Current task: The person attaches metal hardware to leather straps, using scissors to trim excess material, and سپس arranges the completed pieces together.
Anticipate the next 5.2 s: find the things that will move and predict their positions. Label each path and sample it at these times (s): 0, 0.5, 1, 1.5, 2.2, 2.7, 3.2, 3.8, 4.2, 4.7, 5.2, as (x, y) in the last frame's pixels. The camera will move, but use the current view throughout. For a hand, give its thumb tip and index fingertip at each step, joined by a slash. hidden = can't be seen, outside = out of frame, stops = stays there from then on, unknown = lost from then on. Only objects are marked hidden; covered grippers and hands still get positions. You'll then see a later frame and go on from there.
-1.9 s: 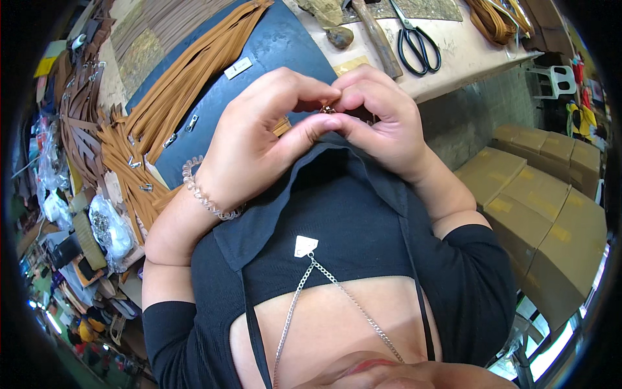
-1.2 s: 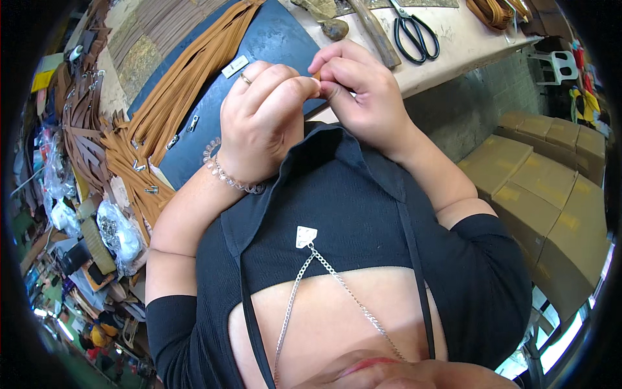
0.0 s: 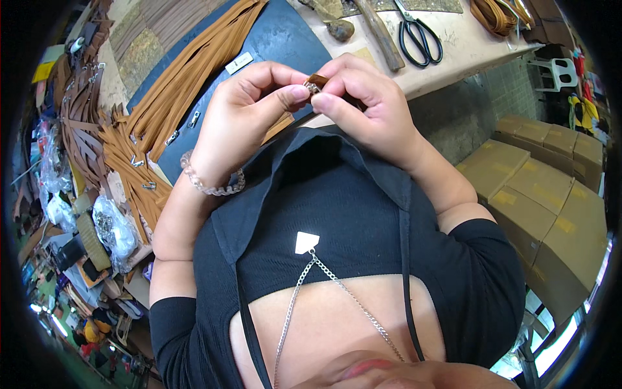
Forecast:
tan zipper tape: (319, 81) (329, 73) (320, 87) (321, 91) (343, 78) hidden hidden hidden hidden hidden (346, 123)
metal zipper slider: (312, 88) (316, 79) (306, 94) (309, 95) (330, 89) (343, 107) (347, 119) (336, 110) (332, 115) (323, 114) (321, 116)
left hand: (302, 90)/(306, 83) (306, 97)/(298, 76) (305, 105)/(296, 91) (309, 107)/(299, 97) (320, 107)/(315, 82) (322, 117)/(324, 99) (323, 127)/(328, 109) (318, 119)/(317, 108) (321, 123)/(322, 113) (312, 97)/(314, 93) (305, 117)/(314, 94)
right hand: (319, 103)/(328, 103) (333, 93)/(337, 84) (325, 105)/(339, 96) (331, 107)/(342, 104) (331, 92)/(347, 59) (346, 112)/(348, 95) (350, 119)/(353, 109) (348, 115)/(343, 102) (349, 121)/(343, 114) (338, 107)/(332, 104) (332, 113)/(332, 105)

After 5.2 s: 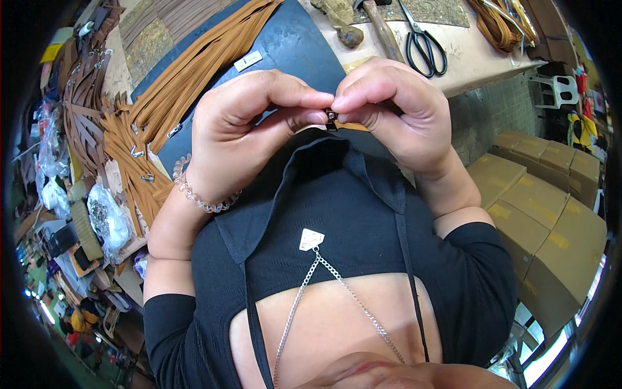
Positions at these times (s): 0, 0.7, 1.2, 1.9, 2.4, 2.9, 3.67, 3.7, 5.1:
tan zipper tape: (354, 126) (346, 119) (340, 113) (331, 91) (325, 78) (330, 78) hidden hidden hidden
metal zipper slider: (330, 118) (323, 118) (324, 95) (331, 116) (317, 89) (321, 91) hidden hidden hidden
left hand: (314, 118)/(325, 95) (310, 101)/(317, 102) (313, 96)/(318, 79) (313, 119)/(315, 105) (306, 101)/(301, 87) (313, 101)/(311, 85) (283, 76)/(297, 69) (280, 73)/(290, 66) (184, 156)/(186, 155)
right hand: (341, 116)/(342, 108) (341, 100)/(335, 101) (335, 96)/(342, 87) (346, 118)/(360, 112) (316, 123)/(324, 92) (321, 111)/(329, 97) (308, 75)/(312, 72) (304, 77)/(308, 76) (197, 152)/(198, 150)

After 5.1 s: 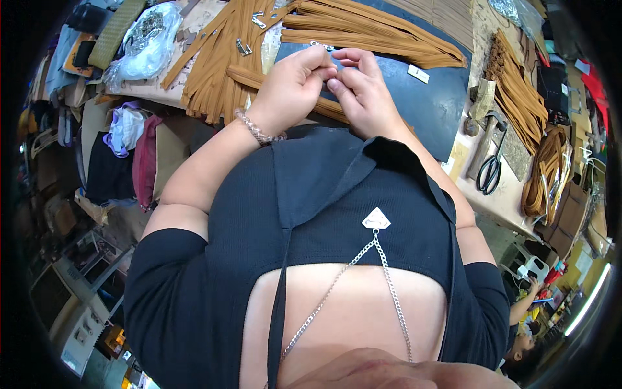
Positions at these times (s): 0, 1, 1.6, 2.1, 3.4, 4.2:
tan zipper tape: hidden (359, 84) (364, 93) (363, 92) (377, 88) hidden
metal zipper slider: hidden (351, 92) (357, 104) (353, 108) (372, 97) hidden
left hand: (327, 73)/(328, 74) (344, 83)/(352, 79) (350, 102)/(351, 92) (354, 99)/(355, 95) (359, 101)/(359, 90) (348, 86)/(364, 86)
right hand: (336, 83)/(336, 82) (355, 105)/(364, 101) (368, 107)/(376, 98) (367, 104)/(373, 98) (365, 119)/(371, 112) (369, 89)/(369, 87)

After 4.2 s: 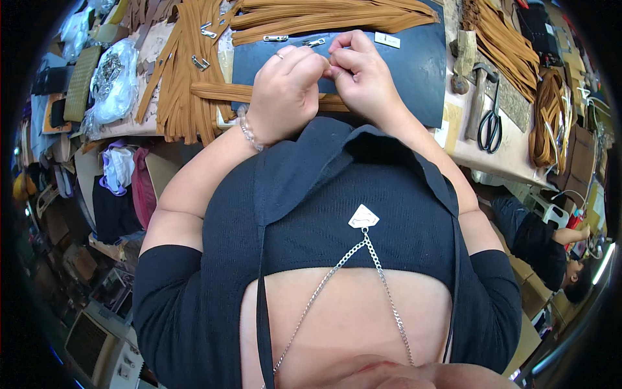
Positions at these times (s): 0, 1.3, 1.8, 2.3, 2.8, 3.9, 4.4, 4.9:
tan zipper tape: hidden (340, 60) (350, 87) (345, 77) (49, 114) (235, 53) (243, 56) (247, 59)
metal zipper slider: hidden (333, 64) (334, 61) (320, 43) hidden (342, 66) (341, 71) (344, 72)
left hand: (310, 72)/(325, 67) (317, 69)/(316, 64) (325, 72)/(322, 63) (323, 54)/(337, 47) (100, 95)/(82, 81) (333, 66)/(329, 59) (330, 67)/(330, 65) (342, 83)/(336, 73)
right hand: (335, 69)/(334, 67) (329, 76)/(345, 62) (342, 72)/(347, 52) (345, 61)/(349, 42) (394, 49)/(388, 44) (352, 75)/(354, 67) (352, 71)/(352, 57) (355, 80)/(359, 74)

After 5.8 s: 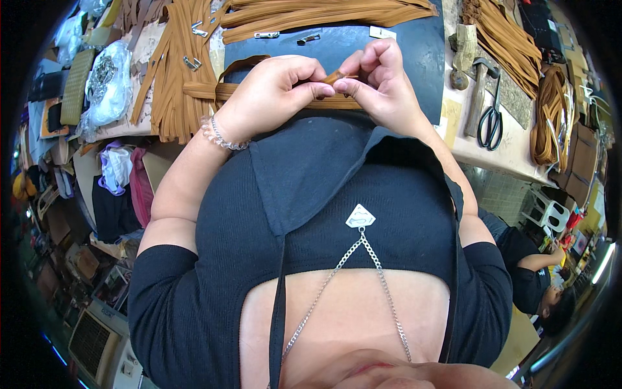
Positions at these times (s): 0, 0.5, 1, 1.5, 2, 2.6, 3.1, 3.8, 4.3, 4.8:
tan zipper tape: (238, 64) (247, 48) (250, 37) stops
metal zipper slider: (348, 78) (370, 62) (368, 61) (337, 46) (317, 65) (318, 60) (312, 70) (324, 119) (332, 124) (337, 99)
black-handled scissors: (493, 110) (493, 110) (493, 110) (509, 117) (419, 108) (413, 102) (413, 110) (427, 137) (431, 140) (485, 97)
left hand: (323, 90)/(317, 89) (317, 66)/(312, 69) (359, 58)/(361, 49) (331, 51)/(342, 39) (307, 64)/(311, 59) (316, 68)/(321, 63) (301, 74)/(308, 67) (309, 114)/(324, 112) (327, 134)/(329, 123) (301, 66)/(303, 61)
right hand: (340, 79)/(358, 58) (383, 54)/(383, 42) (498, 105)/(505, 106) (500, 120)/(507, 117) (423, 148)/(426, 111) (412, 143)/(422, 113) (412, 153)/(417, 121) (443, 174)/(434, 149) (456, 170)/(436, 154) (476, 106)/(483, 99)

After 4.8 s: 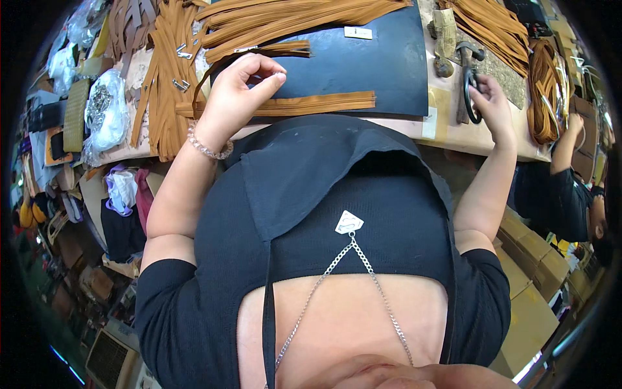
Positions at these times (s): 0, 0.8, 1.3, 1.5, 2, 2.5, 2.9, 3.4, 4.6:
tan zipper tape: (233, 55) (233, 55) (292, 35) (273, 96) (474, 180) (315, 58) (322, 56) (320, 64) (309, 85)
metal zipper slider: (313, 103) (318, 72) (316, 53) (318, 54) (321, 58) (318, 69) (315, 73) (310, 79) (312, 88)
black-handled scissors: (469, 80) (485, 89) stops
left hand: (280, 76)/(281, 71) (315, 79)/(317, 68) (301, 48)/(293, 40) (316, 23)/(316, 20) (312, 57)/(319, 48) (319, 78)/(316, 78) (316, 82)/(329, 86) (300, 88)/(303, 76) (300, 95)/(303, 81)
right hand: (465, 90)/(471, 82) (325, 82)/(318, 64) (323, 59)/(319, 38) (318, 43)/(316, 1) (570, 206)/(577, 196) (328, 88)/(332, 76) (336, 83)/(327, 74) (358, 82)/(338, 77) (344, 101)/(332, 93)

